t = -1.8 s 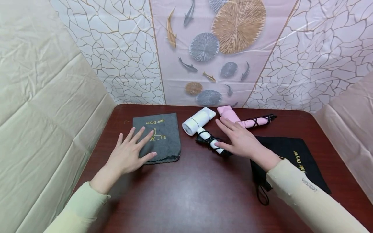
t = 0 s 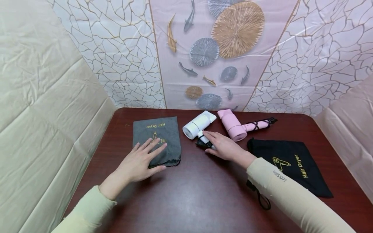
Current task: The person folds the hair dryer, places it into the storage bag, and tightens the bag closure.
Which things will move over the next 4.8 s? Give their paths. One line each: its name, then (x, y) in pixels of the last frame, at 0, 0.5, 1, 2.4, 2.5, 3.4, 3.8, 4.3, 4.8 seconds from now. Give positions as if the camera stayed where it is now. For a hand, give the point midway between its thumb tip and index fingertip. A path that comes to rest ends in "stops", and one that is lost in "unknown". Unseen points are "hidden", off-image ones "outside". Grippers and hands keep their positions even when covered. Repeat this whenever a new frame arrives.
white hair dryer: (202, 131) (201, 133) (200, 133) (202, 153) (203, 155) (205, 159) stops
left hand: (170, 155) (171, 156) (177, 158) (177, 162) (177, 163) unknown
right hand: (208, 140) (211, 142) (209, 142) (218, 160) (219, 162) (226, 165) (240, 163) (250, 163) (247, 166)

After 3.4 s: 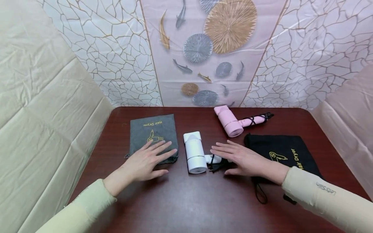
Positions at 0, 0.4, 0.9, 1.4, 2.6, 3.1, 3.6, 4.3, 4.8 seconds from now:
white hair dryer: (199, 155) (199, 155) (199, 155) (202, 155) (207, 165) (207, 166) (207, 163) (202, 153) (203, 154)
right hand: (222, 162) (236, 159) (245, 159) (243, 161) (248, 163) (248, 162) (248, 155) (239, 135) (233, 129)

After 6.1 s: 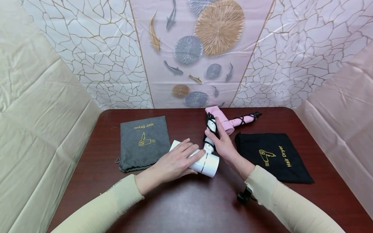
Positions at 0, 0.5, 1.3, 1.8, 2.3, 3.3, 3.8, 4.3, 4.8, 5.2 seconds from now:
left hand: (203, 162) (203, 163) (208, 167) (208, 169) (206, 172) (205, 162) (205, 159) (209, 159) (207, 158) (204, 157)
right hand: (215, 123) (211, 124) (208, 128) (207, 129) (202, 133) (204, 128) (222, 133) (224, 142) (223, 146) (221, 149)

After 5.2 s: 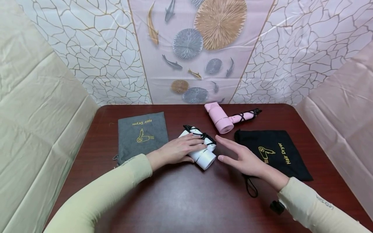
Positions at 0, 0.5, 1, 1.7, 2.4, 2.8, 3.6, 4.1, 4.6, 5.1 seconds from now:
white hair dryer: (198, 146) (196, 147) (196, 147) (195, 146) (196, 145) (197, 146) (198, 145) (200, 145) (206, 143) (192, 151)
gray drawstring bag: (143, 138) (143, 138) (143, 138) (143, 138) (143, 138) (143, 139) (143, 139) (146, 138) (153, 135) (155, 135)
left hand: (203, 154) (196, 146) (173, 142) (147, 159) (145, 162) (145, 162) (145, 156) (151, 142) (157, 135) (162, 133)
right hand: (221, 147) (215, 150) (203, 156) (200, 159) (205, 158) (207, 159) (209, 156) (211, 152) (219, 150) (208, 159)

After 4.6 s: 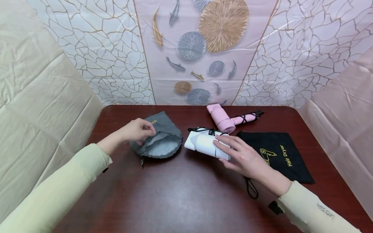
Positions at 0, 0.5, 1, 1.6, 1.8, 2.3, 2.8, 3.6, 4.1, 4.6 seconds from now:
white hair dryer: (207, 143) (194, 150) (187, 149) (187, 146) (185, 146) (179, 147) (176, 147) (172, 147) stops
left hand: (159, 134) (164, 133) (167, 133) (172, 135) (172, 135) (174, 135) (175, 136) (176, 137) (178, 136) (179, 136)
right hand: (220, 149) (208, 158) (200, 157) (198, 154) (196, 154) (191, 157) (187, 157) (182, 161) stops

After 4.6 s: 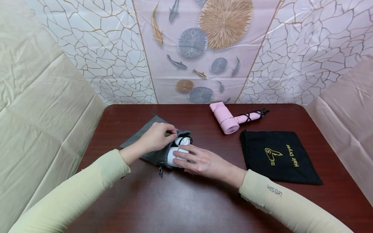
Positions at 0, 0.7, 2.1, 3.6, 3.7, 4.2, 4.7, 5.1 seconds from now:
white hair dryer: (172, 149) (173, 148) (174, 151) (168, 148) (167, 148) (162, 148) stops
left hand: (180, 136) (178, 138) (177, 142) (177, 146) (175, 145) (171, 144) (168, 145) (166, 143)
right hand: (182, 163) (182, 161) (191, 150) (184, 143) (184, 143) (183, 146) (188, 141) (188, 138)

